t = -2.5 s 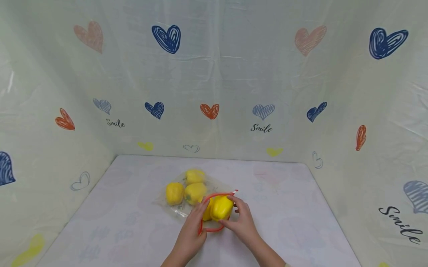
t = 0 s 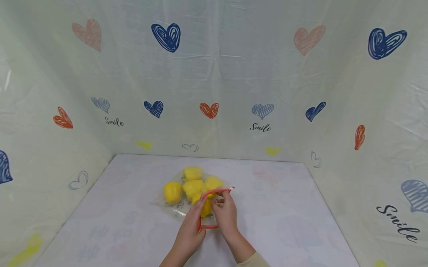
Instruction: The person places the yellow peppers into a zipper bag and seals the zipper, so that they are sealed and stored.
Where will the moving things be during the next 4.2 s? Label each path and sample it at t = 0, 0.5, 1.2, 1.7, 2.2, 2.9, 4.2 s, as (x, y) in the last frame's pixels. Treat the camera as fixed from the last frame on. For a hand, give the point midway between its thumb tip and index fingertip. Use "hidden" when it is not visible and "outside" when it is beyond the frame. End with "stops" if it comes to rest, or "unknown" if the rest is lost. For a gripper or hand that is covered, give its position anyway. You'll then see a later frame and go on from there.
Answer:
yellow bell pepper: (204, 206) (204, 206) (202, 204) (199, 203) (194, 205) stops
left hand: (201, 215) (201, 215) (200, 215) (200, 215) (200, 216) (202, 215) (200, 231)
right hand: (210, 198) (207, 199) (201, 205) (198, 207) (196, 210) (212, 208) (234, 197)

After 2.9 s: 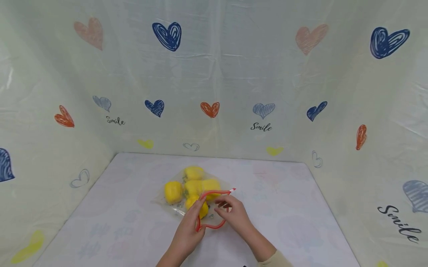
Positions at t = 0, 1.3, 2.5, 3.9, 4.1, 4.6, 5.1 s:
clear zipper bag with red seal: (197, 198) (200, 202) (197, 196) (210, 192) (212, 192) (219, 202) (218, 201)
yellow bell pepper: (210, 188) (210, 188) (207, 193) (212, 190) (213, 189) (220, 202) (220, 201)
yellow bell pepper: (196, 206) (196, 206) (186, 205) (193, 194) (193, 194) (197, 203) (197, 202)
left hand: (203, 214) (200, 230) (182, 221) (169, 187) (171, 182) (176, 176) (178, 175)
right hand: (212, 207) (235, 196) (236, 189) (246, 178) (250, 177) (258, 181) (258, 182)

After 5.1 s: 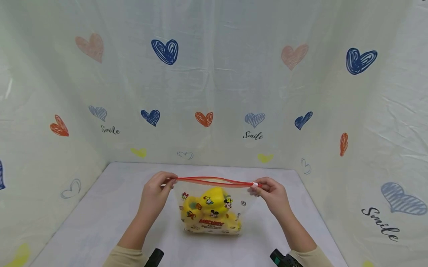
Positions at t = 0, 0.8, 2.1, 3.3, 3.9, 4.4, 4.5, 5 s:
left hand: (173, 181) (174, 179) (234, 188) (256, 194) (256, 194) (250, 192) (248, 192) (241, 191)
right hand: (251, 187) (255, 185) (256, 189) (258, 194) (258, 196) (253, 194) stops

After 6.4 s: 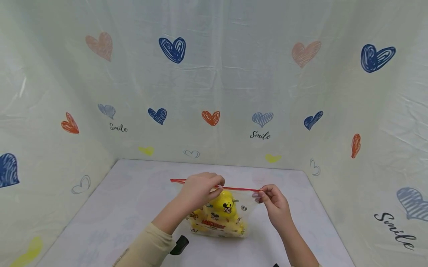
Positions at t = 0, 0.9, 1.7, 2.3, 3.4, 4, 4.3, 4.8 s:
left hand: (221, 191) (204, 188) (192, 185) (183, 184) (172, 185) (177, 180) (174, 181) (184, 200)

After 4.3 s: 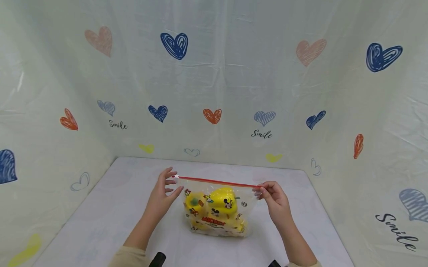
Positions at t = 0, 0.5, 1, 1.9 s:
clear zipper bag with red seal: (217, 208) (217, 208) (217, 206) (218, 197)
yellow bell pepper: (223, 199) (223, 198) (224, 197) (223, 185)
left hand: (175, 179) (185, 198) (190, 202) (192, 197)
right hand: (260, 190) (260, 189) (254, 199) (240, 211)

